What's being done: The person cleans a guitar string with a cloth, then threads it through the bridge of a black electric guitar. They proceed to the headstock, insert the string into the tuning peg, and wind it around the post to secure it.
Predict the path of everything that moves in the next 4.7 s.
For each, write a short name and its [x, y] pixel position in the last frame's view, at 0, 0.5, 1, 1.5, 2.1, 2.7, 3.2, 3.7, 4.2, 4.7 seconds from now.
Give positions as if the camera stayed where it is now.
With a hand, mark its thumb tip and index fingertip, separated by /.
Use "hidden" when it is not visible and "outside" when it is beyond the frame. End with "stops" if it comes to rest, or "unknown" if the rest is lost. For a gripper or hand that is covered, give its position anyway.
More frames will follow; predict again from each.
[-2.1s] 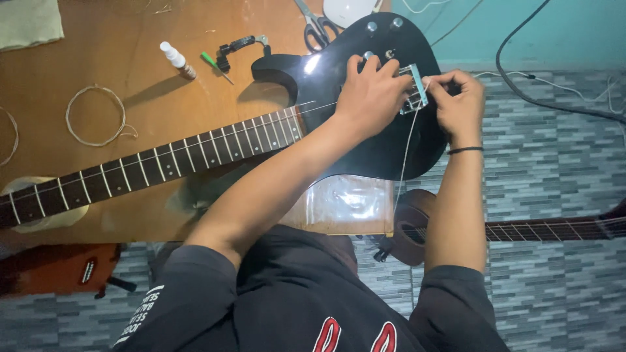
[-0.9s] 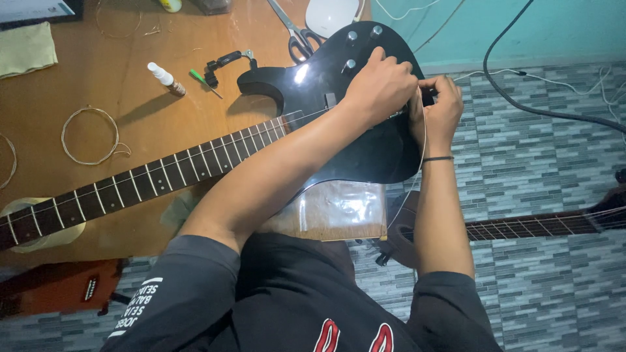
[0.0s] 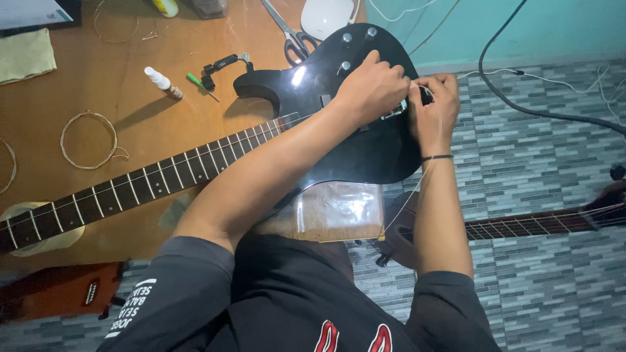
uncoiled metal guitar string: [437, 147] [436, 148] [417, 145] [436, 146] [438, 126] [425, 100] [390, 97] [318, 102] [231, 147] [197, 188]
left hand: [390, 83]/[387, 96] [382, 86]/[386, 96] [391, 80]/[388, 92] [389, 87]/[387, 86] [391, 87]/[380, 93] [398, 84]/[385, 92] [346, 67]/[341, 77] [109, 73]/[141, 70] outside outside
right hand: [415, 87]/[414, 87] [413, 85]/[413, 87] [405, 85]/[407, 88] [402, 85]/[403, 93] [413, 77]/[408, 89] [412, 77]/[416, 93] [415, 75]/[409, 93] [438, 64]/[417, 101] [340, 122]/[335, 109] [275, 164]/[278, 153]

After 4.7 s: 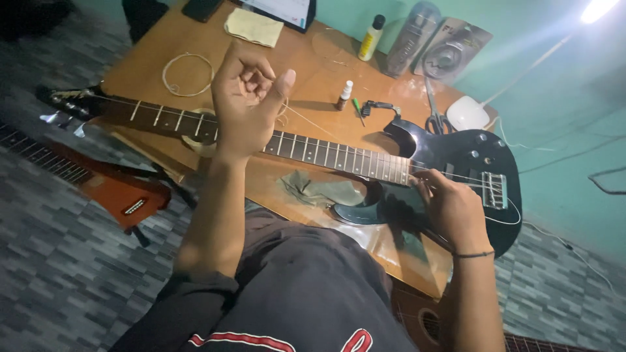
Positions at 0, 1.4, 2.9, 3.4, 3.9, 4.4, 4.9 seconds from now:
uncoiled metal guitar string: [391, 163] [462, 174] [353, 172] [350, 163] [252, 135] [113, 125] [56, 108]
left hand: [289, 71]/[270, 77] [360, 169]/[347, 176] [199, 150]/[195, 155] [195, 133]/[187, 131] [174, 118]/[157, 113] [1, 112]/outside outside
right hand: [413, 185]/[416, 179] [600, 224]/[574, 212] [517, 193]/[513, 207] [508, 185]/[510, 187] [264, 145]/[266, 145] [128, 132]/[147, 137] [67, 110]/[84, 120]

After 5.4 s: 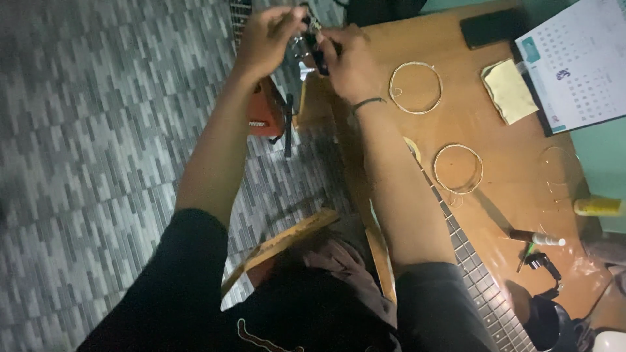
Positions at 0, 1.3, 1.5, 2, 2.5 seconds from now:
uncoiled metal guitar string: [315, 31] [324, 23] [322, 22] stops
left hand: [296, 20]/[303, 18] [314, 14]/[306, 6] [316, 13]/[307, 7] [327, 10]/[322, 16] [323, 12]/[313, 21]
right hand: [322, 38]/[314, 36] [331, 29]/[325, 37] stops

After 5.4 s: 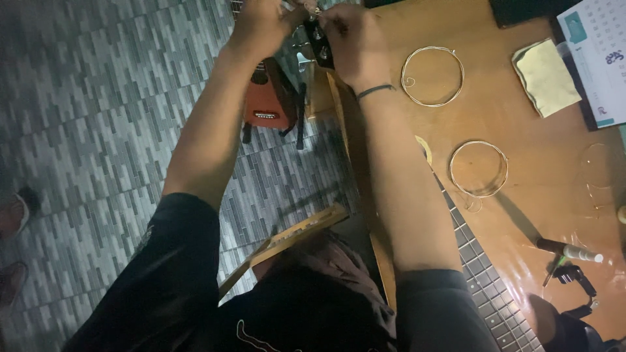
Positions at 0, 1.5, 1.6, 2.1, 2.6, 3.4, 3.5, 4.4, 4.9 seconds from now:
black electric guitar: [504, 318] [504, 318] [504, 318] [504, 318] [504, 318] outside outside outside outside
uncoiled metal guitar string: [315, 14] [322, 9] [320, 9] [382, 106] [449, 209] stops
right hand: [330, 25]/[322, 30] [320, 3]/[332, 18] [322, 5]/[332, 19] [328, 29]/[325, 28] [369, 101]/[369, 67] [474, 304]/[505, 278] [478, 308]/[511, 279] [504, 318]/[546, 289] [494, 323]/[531, 306]

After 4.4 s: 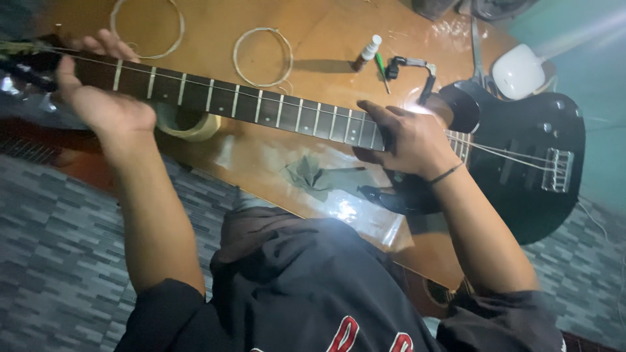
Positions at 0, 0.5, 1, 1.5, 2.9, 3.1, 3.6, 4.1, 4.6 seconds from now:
black electric guitar: [458, 146] [451, 148] [425, 159] [358, 170] [320, 165] stops
uncoiled metal guitar string: [293, 106] [293, 106] [293, 106] [210, 75] [45, 50] [44, 49] [44, 48] [43, 50] [46, 56]
left hand: [67, 61]/[84, 43] [66, 71]/[81, 56] [60, 91]/[79, 76] [81, 83]/[88, 67] outside outside outside outside outside
right hand: [356, 152]/[361, 102] [358, 161]/[370, 123] [307, 155]/[325, 124] [169, 91]/[174, 90] outside/[5, 67] outside/[3, 74] outside outside outside

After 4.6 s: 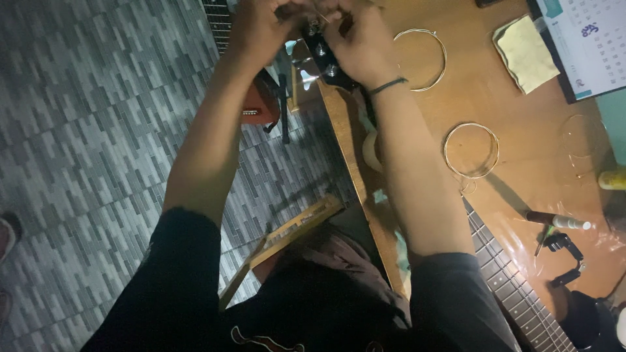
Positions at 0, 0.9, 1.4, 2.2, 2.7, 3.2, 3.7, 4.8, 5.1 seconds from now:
left hand: [310, 16]/[311, 3] [314, 16]/[305, 19] [323, 13]/[310, 23] [312, 15]/[303, 17] [310, 21]/[310, 15] [297, 25]/[308, 16] [310, 28]/[312, 18] stops
right hand: [334, 20]/[328, 26] [336, 19]/[331, 22] [335, 10]/[321, 10] [326, 16]/[314, 15] [328, 19]/[327, 15] [320, 17]/[327, 17] [319, 18]/[321, 21] [324, 17]/[333, 24] [324, 19]/[328, 17]

